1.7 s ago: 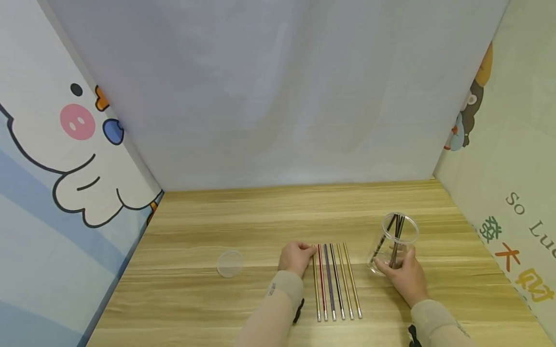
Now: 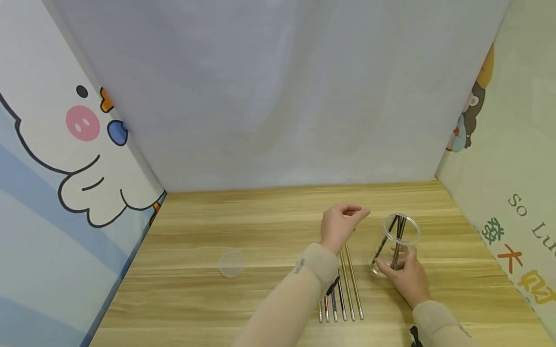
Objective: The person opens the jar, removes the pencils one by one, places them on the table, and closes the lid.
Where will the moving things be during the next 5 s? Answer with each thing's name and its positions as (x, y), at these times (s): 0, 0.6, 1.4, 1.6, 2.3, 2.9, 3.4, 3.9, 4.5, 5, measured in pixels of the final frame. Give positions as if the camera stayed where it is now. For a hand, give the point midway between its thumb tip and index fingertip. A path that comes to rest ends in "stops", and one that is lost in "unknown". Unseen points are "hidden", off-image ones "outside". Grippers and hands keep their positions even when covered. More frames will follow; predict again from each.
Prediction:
silver striped pencil: (384, 241) (384, 241) (383, 242) (383, 242) (393, 235) (392, 232) (389, 220) (376, 210) (350, 205) (326, 231)
left hand: (358, 208) (383, 211) (387, 213) (388, 212) (381, 203) (378, 202) (363, 190) (342, 181) (317, 173) (308, 194)

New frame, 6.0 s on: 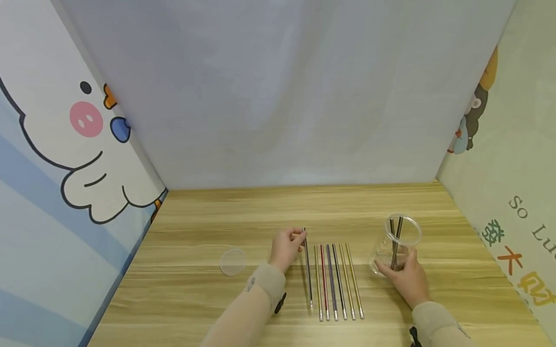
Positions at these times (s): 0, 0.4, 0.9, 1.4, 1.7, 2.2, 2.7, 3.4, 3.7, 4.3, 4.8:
left hand: (302, 229) (304, 239) (306, 244) (308, 246) (307, 247) (307, 246) (307, 246) (306, 240) (309, 228) (328, 210) (355, 209)

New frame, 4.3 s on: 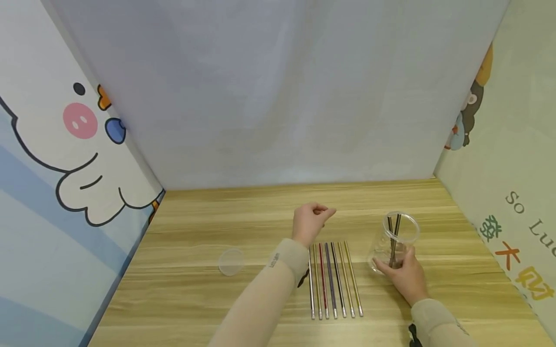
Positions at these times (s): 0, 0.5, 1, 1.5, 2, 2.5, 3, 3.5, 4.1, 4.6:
dark gray pencil: (392, 241) (392, 241) (392, 241) (392, 241) (392, 241) (395, 237) (392, 228) (382, 214) (363, 200) (340, 207)
left hand: (326, 209) (353, 207) (376, 213) (382, 213) (382, 213) (382, 206) (374, 195) (353, 184) (330, 172) (314, 172)

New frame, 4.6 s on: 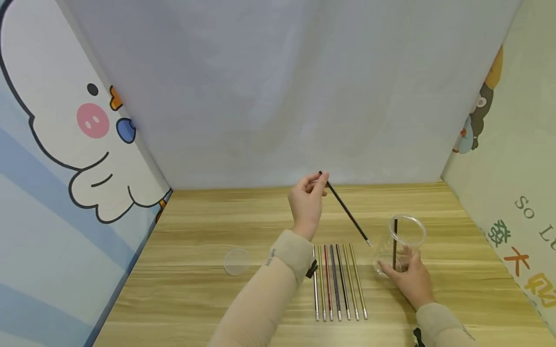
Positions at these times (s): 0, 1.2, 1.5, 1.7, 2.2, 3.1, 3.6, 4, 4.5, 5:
dark gray pencil: (346, 209) (310, 255) (307, 268) (307, 274) (307, 280) (308, 281) (306, 280) (308, 280) (311, 280) (312, 290)
left hand: (320, 173) (301, 216) (301, 227) (302, 233) (303, 240) (305, 244) (305, 245) (304, 246) (304, 245) (305, 234)

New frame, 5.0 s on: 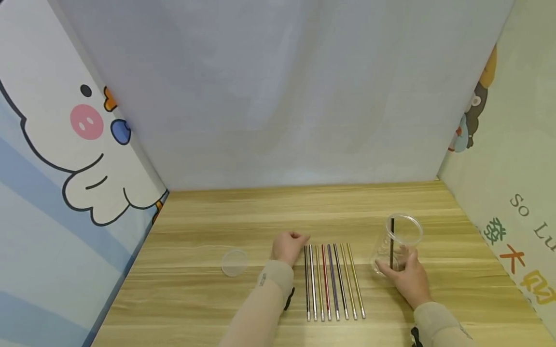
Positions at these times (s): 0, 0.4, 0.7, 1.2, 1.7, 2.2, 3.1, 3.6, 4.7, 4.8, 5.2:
black striped pencil: (392, 244) (392, 244) (392, 244) (392, 244) (392, 244) (392, 244) (391, 244) (390, 242) (395, 229) (394, 227) (383, 213)
left hand: (302, 234) (312, 219) (326, 211) (349, 209) (370, 214) (384, 216) (384, 218) (383, 215) (373, 200) (371, 197) (351, 186)

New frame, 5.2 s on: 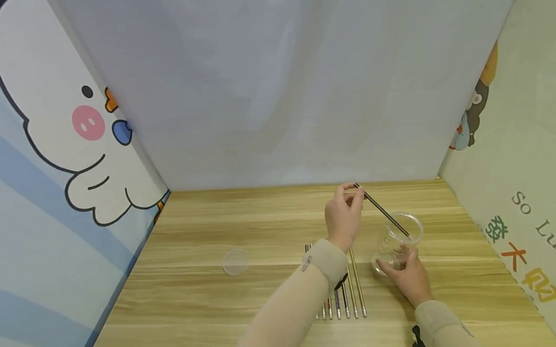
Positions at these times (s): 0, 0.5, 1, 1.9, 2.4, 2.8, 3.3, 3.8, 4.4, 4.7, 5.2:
black striped pencil: (384, 212) (362, 204) (338, 218) (303, 254) (299, 270) (297, 279) (300, 281) stops
left hand: (352, 185) (326, 179) (305, 188) (288, 214) (291, 230) (292, 240) (295, 245) (298, 248) (297, 248) (297, 247) (283, 242)

